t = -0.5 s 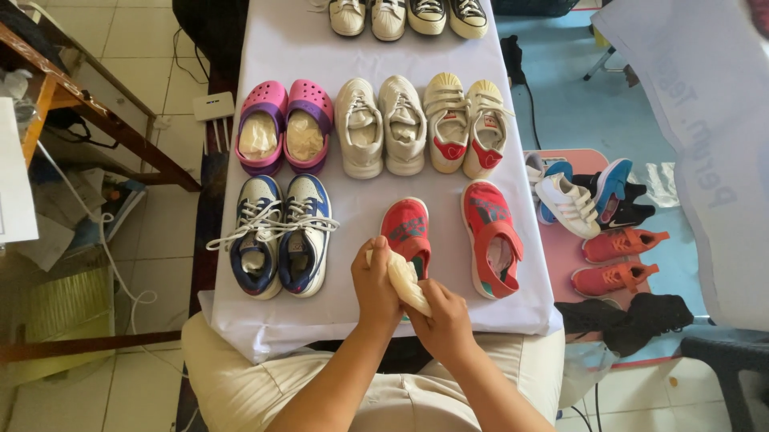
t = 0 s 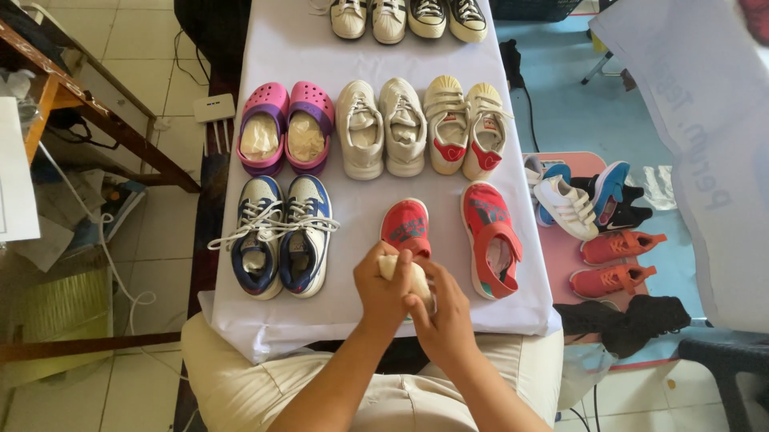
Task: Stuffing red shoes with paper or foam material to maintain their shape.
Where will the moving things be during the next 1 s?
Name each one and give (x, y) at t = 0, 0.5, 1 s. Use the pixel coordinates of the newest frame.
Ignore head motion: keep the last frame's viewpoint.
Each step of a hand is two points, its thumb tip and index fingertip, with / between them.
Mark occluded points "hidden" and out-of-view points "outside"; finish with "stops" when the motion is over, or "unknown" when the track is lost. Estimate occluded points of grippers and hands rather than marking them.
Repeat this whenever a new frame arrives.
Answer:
cream stuffing wad: (406, 276) (435, 278) (455, 262)
left hand: (402, 250)/(396, 271) (414, 252)/(412, 277) (468, 271)/(439, 246)
right hand: (410, 296)/(421, 265) (439, 287)/(452, 303) (477, 269)/(472, 292)

